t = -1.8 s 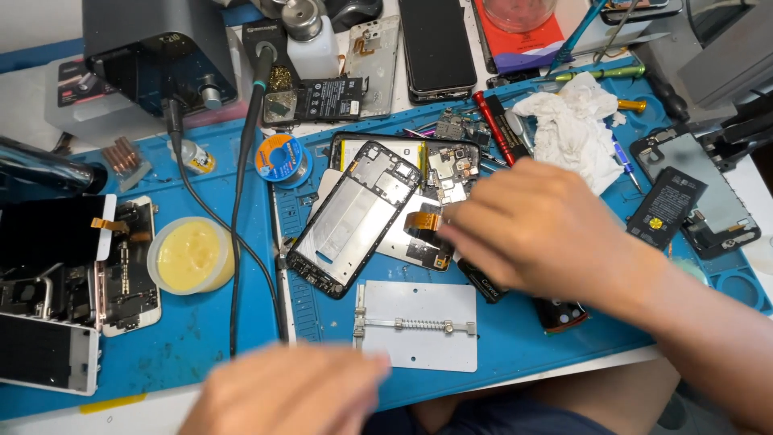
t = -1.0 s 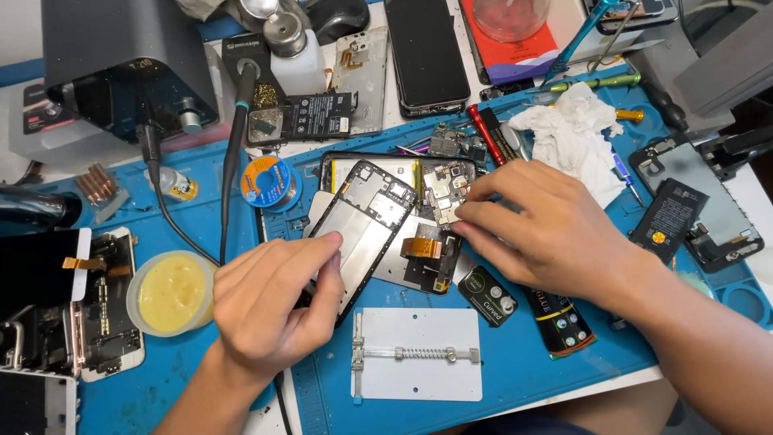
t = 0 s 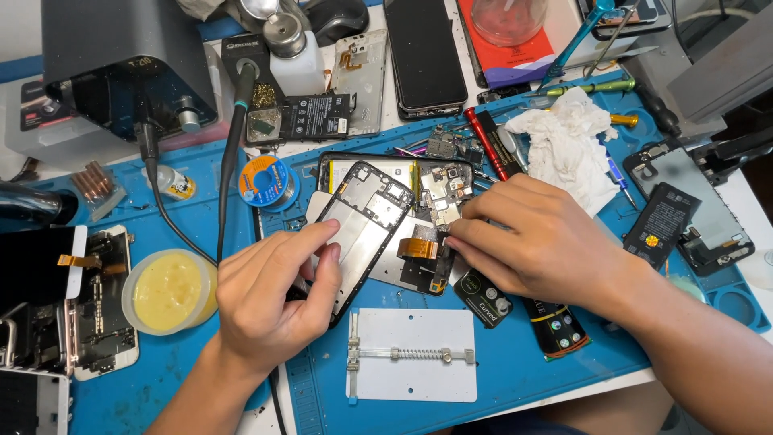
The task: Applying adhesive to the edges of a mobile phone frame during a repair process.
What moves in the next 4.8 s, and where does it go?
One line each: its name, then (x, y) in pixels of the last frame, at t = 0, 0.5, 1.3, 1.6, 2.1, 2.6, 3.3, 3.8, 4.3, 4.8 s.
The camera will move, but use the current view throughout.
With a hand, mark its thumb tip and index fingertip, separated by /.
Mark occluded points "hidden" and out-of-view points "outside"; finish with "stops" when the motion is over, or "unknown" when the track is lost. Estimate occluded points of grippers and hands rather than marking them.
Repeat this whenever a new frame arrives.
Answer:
black phone mid-frame: (356, 236) (356, 236) (349, 235) (341, 231) (332, 220) (327, 218) (317, 246) (334, 261) (278, 286) (278, 272)
left hand: (329, 243)/(331, 228) (354, 253)/(348, 221) (365, 276)/(328, 193) (366, 273)/(319, 188) (363, 266)/(308, 187) (360, 262)/(304, 186) (353, 286)/(274, 175) (353, 269)/(323, 204) (289, 251)/(338, 198) (277, 240)/(337, 200)
right hand: (450, 241)/(458, 231) (436, 269)/(433, 229) (439, 264)/(458, 251) (441, 261)/(476, 252) (440, 260)/(476, 253) (440, 259)/(476, 252) (444, 251)/(483, 247) (449, 255)/(451, 237) (439, 265)/(428, 256) (441, 271)/(460, 261)

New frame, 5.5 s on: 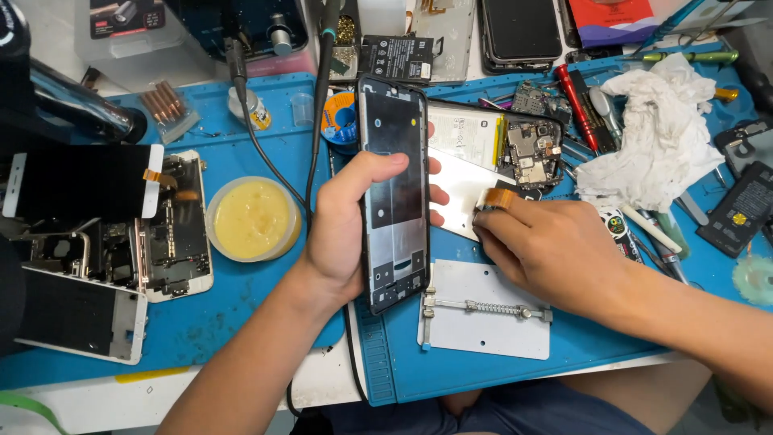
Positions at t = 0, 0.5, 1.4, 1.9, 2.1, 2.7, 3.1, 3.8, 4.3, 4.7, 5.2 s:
crumpled white tissue: (655, 135) (655, 135) (655, 135) (655, 135) (655, 135) (655, 135) (655, 135) (655, 135) (655, 135) (642, 164) (652, 159)
left hand: (398, 157)/(437, 136) (397, 154)/(437, 136) (393, 154)/(431, 140) (388, 155)/(430, 130) (389, 157)/(431, 130) (388, 155)/(429, 132) (395, 157)/(436, 131) (400, 158)/(441, 135) (398, 164)/(443, 153) (401, 159)/(442, 140) (405, 158)/(443, 135)
right hand: (482, 232)/(483, 224) (469, 217)/(475, 215) (501, 258)/(513, 254) (614, 109)/(630, 102) (619, 113)/(631, 112) (617, 121)/(614, 65) (607, 107)/(589, 86) (560, 100)/(549, 90) (563, 98)/(550, 87) (646, 95)/(642, 95) (661, 90)/(664, 89)

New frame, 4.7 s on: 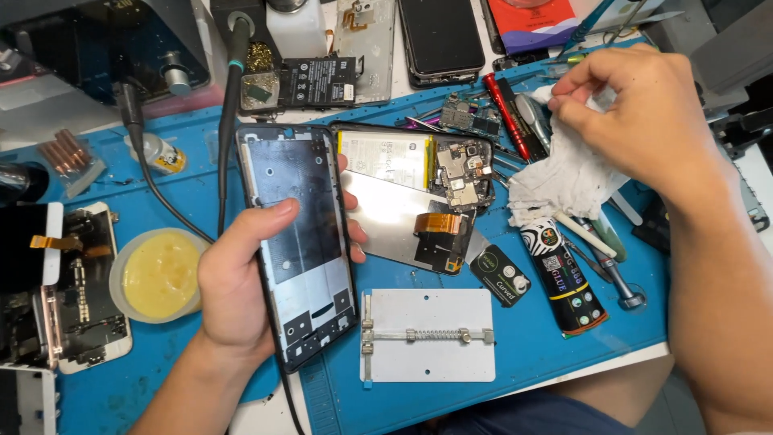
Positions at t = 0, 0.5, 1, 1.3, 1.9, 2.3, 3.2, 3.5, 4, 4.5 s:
black phone mid-frame: (297, 242) (298, 241) (299, 241) (298, 240) (296, 241) (296, 241) (296, 241) (303, 244) (312, 256) (329, 262)
blue-green circuit board: (470, 117) (470, 117) (470, 117) (470, 117) (470, 117) (470, 117) (474, 107) (481, 143) (447, 210) (442, 218)
crumpled white tissue: (570, 167) (588, 160) (586, 160) (591, 164) (586, 177) (575, 186) (592, 151) stops
left hand: (287, 203)/(345, 171) (288, 202)/(343, 166) (287, 203)/(345, 165) (287, 202)/(344, 164) (287, 202)/(343, 167) (285, 203)/(342, 170) (284, 202)/(342, 167) (287, 203)/(352, 190) (298, 245)/(375, 192) (319, 261)/(379, 200)
right hand: (564, 98)/(560, 98) (577, 92)/(580, 91) (591, 116)/(593, 96) (613, 109)/(606, 109) (554, 120)/(546, 107) (568, 125)/(555, 116) (507, 124)/(488, 103) (517, 126)/(506, 117) (488, 196)/(466, 184) (480, 204)/(457, 190)

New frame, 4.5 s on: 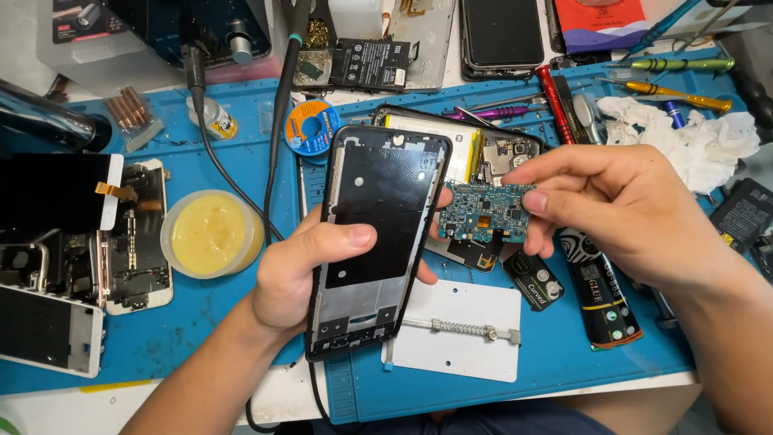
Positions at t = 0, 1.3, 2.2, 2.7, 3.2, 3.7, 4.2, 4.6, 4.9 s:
black phone mid-frame: (376, 239) (400, 266) (403, 269) (404, 268) (403, 271) stops
blue-green circuit board: (486, 213) (508, 239) (511, 241) (511, 242) stops
left hand: (370, 236)/(429, 184) (392, 288)/(454, 225) (390, 289)/(453, 222) (392, 289)/(453, 220) (392, 291)/(455, 227) stops
right hand: (530, 201)/(506, 185) (498, 250)/(494, 235) (495, 255)/(491, 234) (495, 253)/(491, 236) (493, 256)/(491, 242) stops

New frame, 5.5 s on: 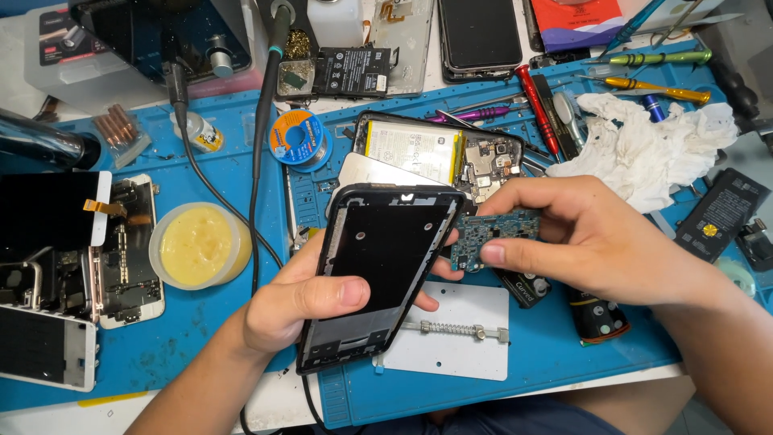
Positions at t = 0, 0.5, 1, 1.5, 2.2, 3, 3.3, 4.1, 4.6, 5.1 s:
black phone mid-frame: (378, 272) (347, 245) (337, 238) (329, 233) (309, 221) (326, 229) (339, 233) (337, 224) (322, 216) (362, 242)
blue-green circuit board: (495, 239) (586, 119) (565, 131) (559, 131) (553, 130) hidden hidden (545, 132) stops
left hand: (367, 289)/(432, 222) (336, 242)/(416, 190) (324, 225)/(406, 177) (315, 218)/(398, 168) (297, 210)/(370, 146) (326, 215)/(384, 158) (352, 202)/(392, 168) (340, 196)/(390, 164) (325, 185)/(377, 158) (360, 200)/(415, 205)
right hand: (489, 252)/(473, 234) (571, 130)/(584, 101) (560, 138)/(572, 108) (558, 140)/(570, 102) (548, 143)/(562, 115) (545, 147)/(515, 147) (566, 144)/(520, 137) (512, 160)/(512, 157) (507, 164)/(508, 159) (498, 209)/(489, 197)

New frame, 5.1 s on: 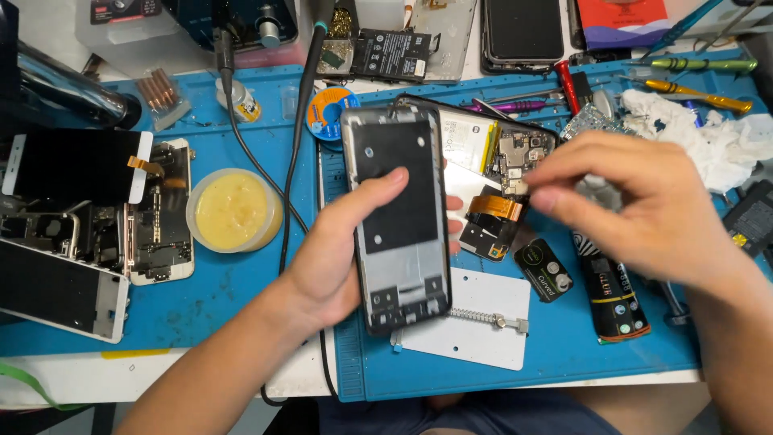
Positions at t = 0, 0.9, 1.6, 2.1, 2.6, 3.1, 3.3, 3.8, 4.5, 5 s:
black phone mid-frame: (397, 217) (445, 263) (395, 224) (378, 213) (382, 218) (387, 221) (387, 219) (393, 222) (433, 237) (407, 188)
left hand: (402, 174)/(450, 186) (387, 193)/(496, 236) (347, 153)/(462, 190) (307, 135)/(425, 156) (313, 137)/(429, 162) (320, 139)/(435, 166) (320, 141)/(436, 165) (329, 144)/(436, 174) (447, 242)/(463, 197) (418, 196)/(427, 156)
right hand: (535, 196)/(526, 184) (531, 213)/(520, 210) (563, 165)/(563, 190) (535, 212)/(518, 147) (534, 213)/(518, 162) (533, 215)/(526, 182) (536, 201)/(529, 174) (526, 217)/(522, 188) (522, 223)/(535, 217) (487, 285)/(521, 271)

